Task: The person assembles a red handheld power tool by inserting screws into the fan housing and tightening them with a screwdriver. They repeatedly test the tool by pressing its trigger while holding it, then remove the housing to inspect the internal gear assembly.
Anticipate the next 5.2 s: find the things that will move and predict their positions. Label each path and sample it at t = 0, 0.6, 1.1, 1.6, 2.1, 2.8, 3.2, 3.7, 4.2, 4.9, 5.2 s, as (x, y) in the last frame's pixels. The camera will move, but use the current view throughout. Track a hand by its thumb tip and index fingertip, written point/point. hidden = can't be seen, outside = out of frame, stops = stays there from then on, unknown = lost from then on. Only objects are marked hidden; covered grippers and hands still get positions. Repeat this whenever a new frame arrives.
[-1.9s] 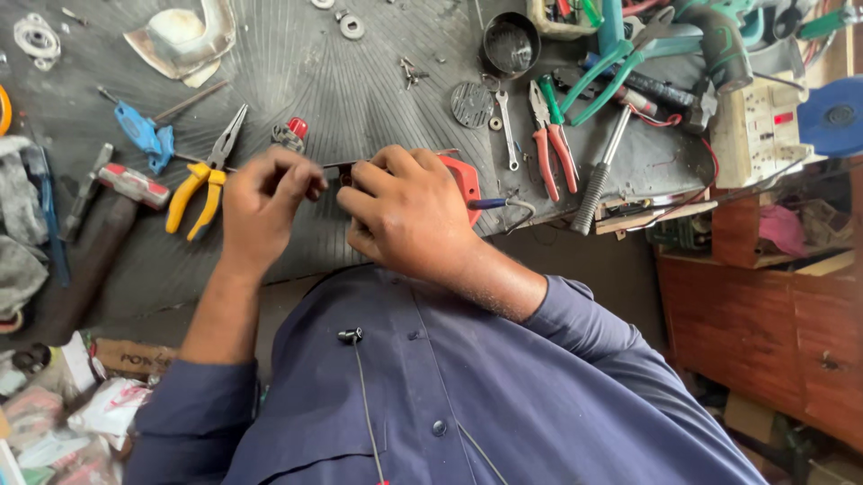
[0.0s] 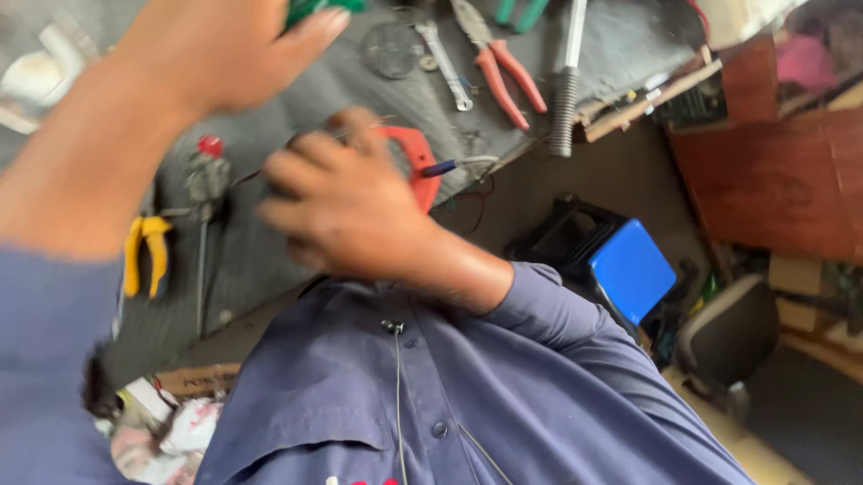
red power tool: (384, 162) (283, 217) (301, 208) (311, 206) (288, 214) (281, 208) (282, 206) (281, 207) (284, 204) (279, 207) (273, 210)
green-handled screwdriver: hidden (168, 288) (196, 269) (169, 266) (163, 267) (162, 262) (151, 264) (167, 256) (137, 260) stops
right hand: (302, 242)/(281, 216) (225, 234)/(217, 221) (240, 228)/(234, 216) (257, 225)/(242, 207) (239, 231)/(228, 221) (229, 225)/(217, 219) (230, 225)/(226, 218) (233, 223)/(223, 215) (241, 223)/(230, 217) (231, 226)/(219, 218) (221, 250)/(192, 223)

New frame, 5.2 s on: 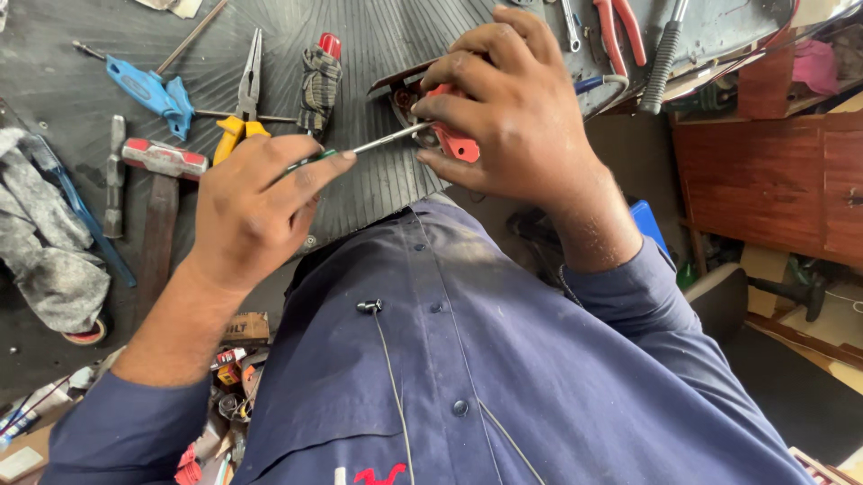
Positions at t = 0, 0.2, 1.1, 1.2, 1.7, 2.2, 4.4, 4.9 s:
red power tool: (456, 121) (487, 100) stops
green-handled screwdriver: (351, 152) (343, 157) (349, 165) (345, 162) (346, 164) (347, 163) (314, 86) (314, 86)
left hand: (316, 178)/(341, 149) (319, 167)/(327, 123) (325, 190)/(318, 164) (322, 205)/(288, 157) (309, 207)/(314, 173) (292, 193)/(293, 156) (447, 149)/(456, 132) (527, 130)/(534, 114)
right hand: (434, 150)/(426, 113) (409, 156)/(391, 123) (390, 146)/(376, 144) (386, 146)/(377, 141) (389, 156)/(379, 134) (408, 139)/(395, 122) outside unknown

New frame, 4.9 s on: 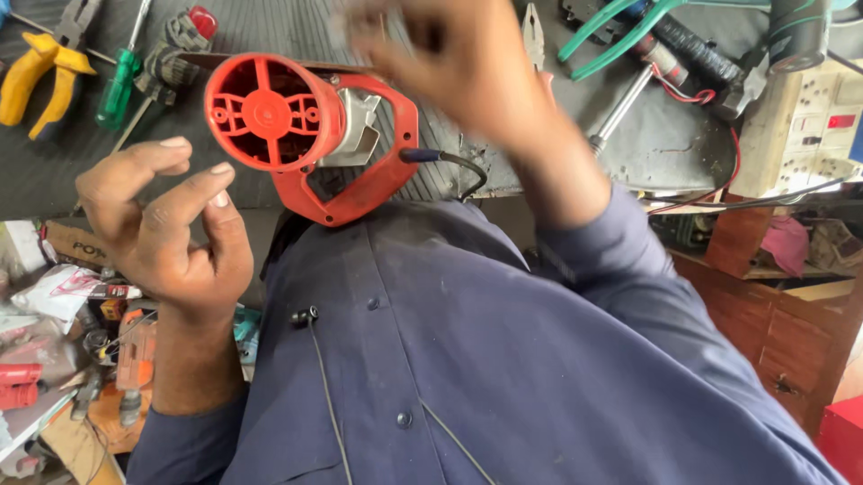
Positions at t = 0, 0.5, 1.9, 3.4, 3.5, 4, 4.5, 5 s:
red power tool: (307, 132) (311, 128) (321, 119) (340, 111) (340, 110) (319, 124) (290, 135) (287, 132)
small carbon brush with spring: hidden (349, 117) (348, 109) (351, 116) (350, 115) (345, 130) (350, 133) (353, 135)
left hand: (218, 183)/(223, 167) (271, 160)/(222, 111) (266, 159)/(231, 118) (257, 175)/(218, 136) (256, 175)/(217, 136) (256, 176)/(226, 143) (277, 177)/(254, 144) (285, 178)/(264, 144)

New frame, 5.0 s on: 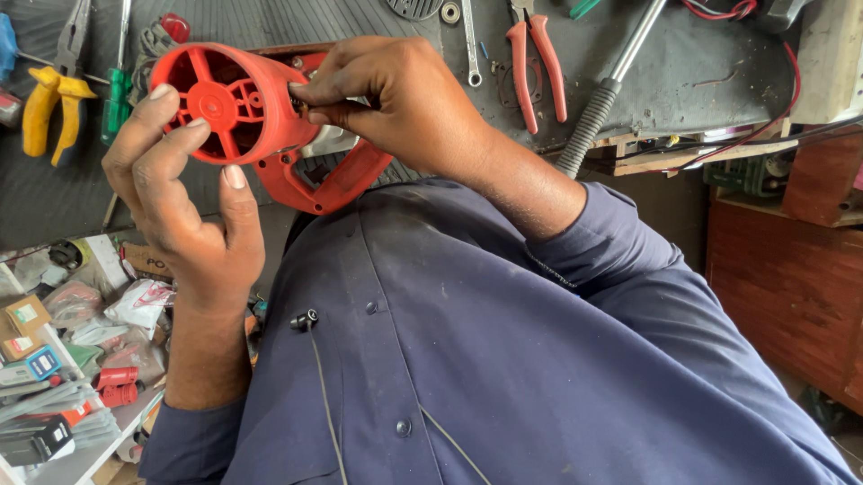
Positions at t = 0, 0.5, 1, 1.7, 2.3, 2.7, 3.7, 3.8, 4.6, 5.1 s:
red power tool: (263, 119) (259, 117) (258, 115) (242, 119) (200, 123) (196, 127) (228, 120) (231, 118) (253, 109) (253, 109)
small carbon brush with spring: (299, 104) (298, 96) (292, 90) (273, 91) hidden hidden hidden hidden hidden hidden
left hand: (233, 161)/(200, 126) (231, 157)/(197, 121) (228, 155)/(195, 121) (210, 159)/(178, 126) (141, 178)/(114, 144) (134, 183)/(114, 155) (176, 159)/(156, 145) (178, 157)/(158, 141) (319, 202)/(304, 184) (301, 206)/(306, 197)
right hand: (317, 117)/(297, 90) (310, 105)/(302, 79) (304, 98)/(297, 63) (286, 108)/(282, 86) (250, 129)/(238, 103) (243, 134)/(237, 111) (280, 136)/(267, 107) (286, 138)/(271, 109) (350, 199)/(315, 122) (320, 214)/(297, 198)

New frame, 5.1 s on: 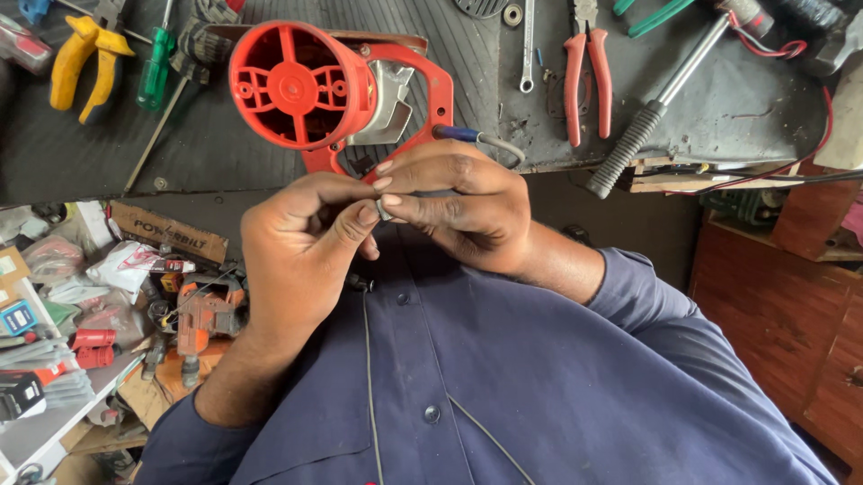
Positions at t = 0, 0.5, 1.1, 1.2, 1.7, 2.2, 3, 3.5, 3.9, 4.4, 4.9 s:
red power tool: (334, 100) (334, 100) (315, 94) (316, 95) (315, 99) (316, 102) (330, 92) (328, 89) (326, 90) (321, 103) (321, 103)
small grey screw cap: (383, 207) (369, 102) (369, 88) (374, 81) (363, 84) (361, 86) (374, 80) (379, 72) hidden hidden hidden
left hand: (375, 206)/(375, 196) (274, 156)/(228, 118) (311, 132)/(223, 43) (313, 135)/(225, 43) (317, 140)/(236, 50) (321, 143)/(232, 58) (334, 130)/(243, 61) (332, 132)/(248, 64) (329, 135)/(245, 68) (224, 111)/(184, 58) (167, 113)/(117, 89)
right hand: (396, 217)/(385, 201) (374, 117)/(380, 100) (375, 105)/(392, 111) (376, 102)/(388, 110) (371, 103)/(379, 94) (380, 107)/(374, 78) (392, 86)/(372, 53) (389, 69)/(396, 73) (384, 95)/(381, 68) (380, 34)/(395, 84) outside/(504, 13)

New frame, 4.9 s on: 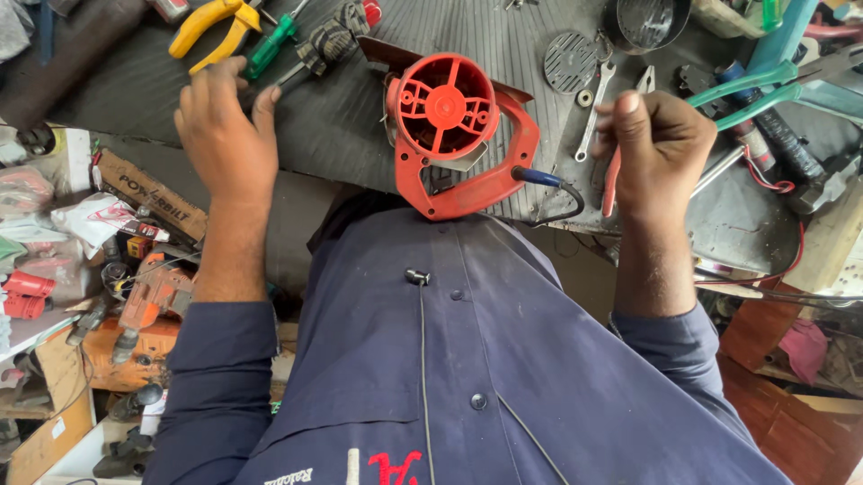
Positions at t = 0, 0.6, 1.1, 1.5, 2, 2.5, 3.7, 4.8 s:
green-handled screwdriver: (287, 22) (290, 43) (591, 175) (580, 177) (581, 173) (581, 167) (580, 160) (581, 172)
left hand: (273, 98)/(244, 67) (297, 122)/(305, 112) (515, 205)/(532, 154) (519, 239)/(537, 156) (520, 246)/(531, 153) (517, 241)/(525, 150) (545, 148)/(568, 146) (525, 145)/(546, 163)
right hand: (613, 93)/(605, 109) (557, 213)/(566, 185) (601, 199)/(625, 167) (590, 195)/(608, 179) (605, 187)/(606, 170) (582, 188)/(613, 163) (592, 181)/(620, 154) (610, 177)/(618, 167)

